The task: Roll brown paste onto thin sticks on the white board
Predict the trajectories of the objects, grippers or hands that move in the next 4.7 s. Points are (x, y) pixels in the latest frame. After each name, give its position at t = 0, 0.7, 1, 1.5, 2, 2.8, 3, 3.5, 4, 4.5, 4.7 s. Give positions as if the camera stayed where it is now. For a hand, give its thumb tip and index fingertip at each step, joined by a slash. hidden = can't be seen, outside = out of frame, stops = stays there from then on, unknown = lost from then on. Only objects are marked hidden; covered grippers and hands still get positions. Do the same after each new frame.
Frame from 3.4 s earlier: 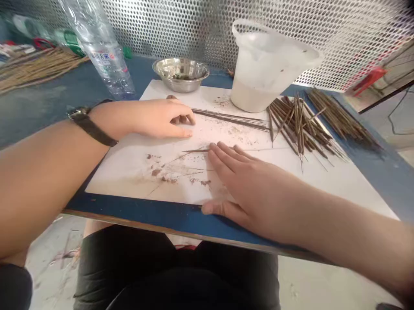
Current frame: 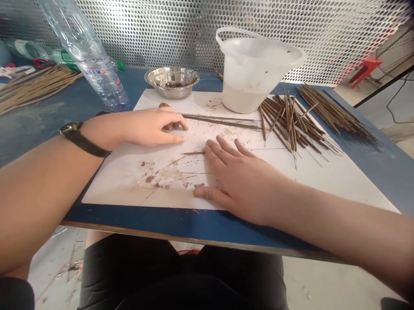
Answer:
thin stick coated in brown paste: (202, 152) (220, 143) (218, 144) (214, 146) (202, 154) (185, 153) (185, 158) (187, 156) (187, 159) (190, 162) (193, 154)
left hand: (189, 140)/(186, 131) (187, 138)/(185, 130) (187, 133)/(184, 129) (188, 131)/(184, 129) (189, 131)/(185, 130) (187, 137)/(186, 131) stops
right hand: (193, 195)/(199, 150) (238, 141)/(240, 143) (244, 145)/(245, 150) (237, 147)/(241, 152) (221, 160)/(224, 162) (185, 197)/(182, 152) (187, 207)/(182, 159) (191, 206)/(185, 157) (185, 215)/(183, 159) (190, 214)/(187, 158) (189, 196)/(191, 149)

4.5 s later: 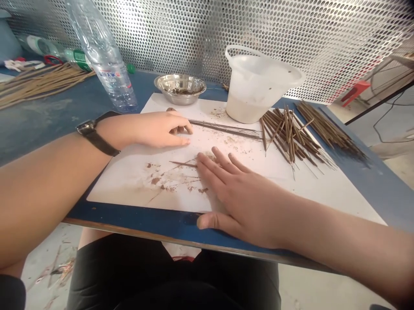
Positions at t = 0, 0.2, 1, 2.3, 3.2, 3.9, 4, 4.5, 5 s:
thin stick coated in brown paste: (195, 165) (198, 158) (193, 162) (201, 156) (207, 158) (210, 154) (211, 155) (212, 155) (218, 149)
right hand: (193, 216)/(191, 162) (193, 199)/(195, 153) (171, 232)/(188, 166) (188, 189)/(197, 149) (197, 193)/(203, 151) (203, 181)/(208, 146) (205, 184)/(208, 147) (207, 181)/(209, 142) (228, 151)/(230, 141)

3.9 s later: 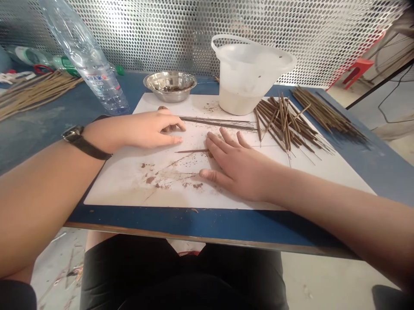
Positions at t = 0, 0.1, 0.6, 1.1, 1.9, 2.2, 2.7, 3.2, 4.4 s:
thin stick coated in brown paste: (204, 151) (204, 152) (206, 151) (213, 145) (184, 153) (185, 159) (187, 154) (190, 151) (189, 152)
left hand: (185, 141)/(185, 132) (185, 141)/(185, 132) (183, 140)/(183, 131) (184, 140)/(183, 132) (184, 135)/(184, 132) (184, 133)/(182, 133) (186, 136)/(185, 133) (186, 137)/(183, 135) (183, 139)/(183, 133)
right hand: (198, 177)/(202, 143) (200, 180)/(202, 143) (202, 177)/(203, 139) (222, 146)/(225, 136) (184, 186)/(182, 147) (175, 209)/(182, 158) (175, 196)/(185, 153) (182, 191)/(189, 147) (174, 188)/(188, 146)

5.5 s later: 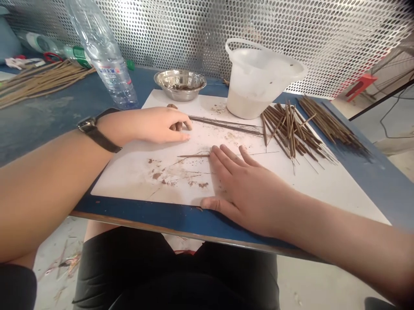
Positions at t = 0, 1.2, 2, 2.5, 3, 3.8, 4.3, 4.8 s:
thin stick coated in brown paste: (206, 156) (215, 147) (206, 153) (191, 154) (193, 154) (196, 154) stops
left hand: (189, 138)/(189, 131) (190, 138)/(189, 131) (201, 129)/(196, 134) (199, 124)/(202, 133) (204, 125)/(200, 132) (203, 126)/(205, 128) (200, 127)/(200, 130) (199, 125)/(195, 128)
right hand: (198, 196)/(203, 152) (234, 144)/(235, 151) (242, 148)/(232, 154) (181, 193)/(192, 150) (178, 196)/(194, 151) unknown

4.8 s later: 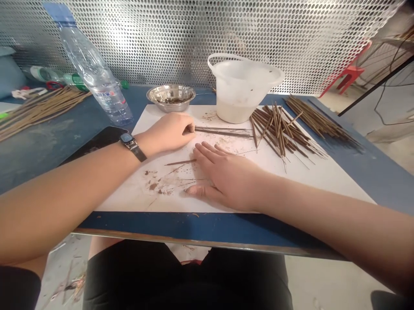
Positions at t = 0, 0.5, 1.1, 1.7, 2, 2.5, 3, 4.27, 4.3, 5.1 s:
thin stick coated in brown paste: (193, 161) (189, 159) (191, 162) (193, 167) (192, 161) (193, 162) (194, 162) (207, 159) (206, 160) (189, 159)
left hand: (193, 134)/(189, 137) (195, 134)/(191, 139) (202, 140)/(199, 141) (203, 134)/(195, 140) (204, 133)/(195, 138) (202, 129)/(196, 137) (206, 128)/(195, 142) (199, 140)/(185, 143) (199, 140)/(186, 144) (197, 142)/(192, 149)
right hand: (182, 192)/(191, 152) (176, 196)/(189, 153) (180, 203)/(190, 156) (175, 218)/(191, 167) (177, 198)/(191, 154) (181, 201)/(192, 156) (182, 204)/(193, 157) (236, 154)/(229, 158) (235, 153)/(228, 157) (178, 199)/(187, 156)

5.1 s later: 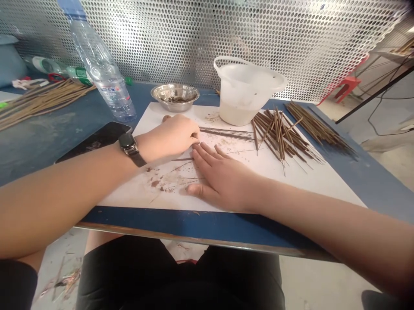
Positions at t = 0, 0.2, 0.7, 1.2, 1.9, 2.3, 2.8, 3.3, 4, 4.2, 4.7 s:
thin stick coated in brown paste: (191, 158) (196, 166) (202, 161) (205, 157) (216, 157) (200, 166) (183, 171) (186, 172) (193, 165) (197, 170) (201, 171)
left hand: (200, 142)/(194, 148) (200, 141)/(188, 148) stops
right hand: (181, 197)/(190, 155) (186, 209)/(193, 163) (192, 196)/(202, 156) (194, 190)/(206, 154) (244, 158)/(242, 159) (237, 159)/(234, 164) (176, 223)/(180, 169) (177, 220)/(186, 169) (186, 200)/(191, 161) (190, 207)/(194, 165) (192, 211)/(198, 167)

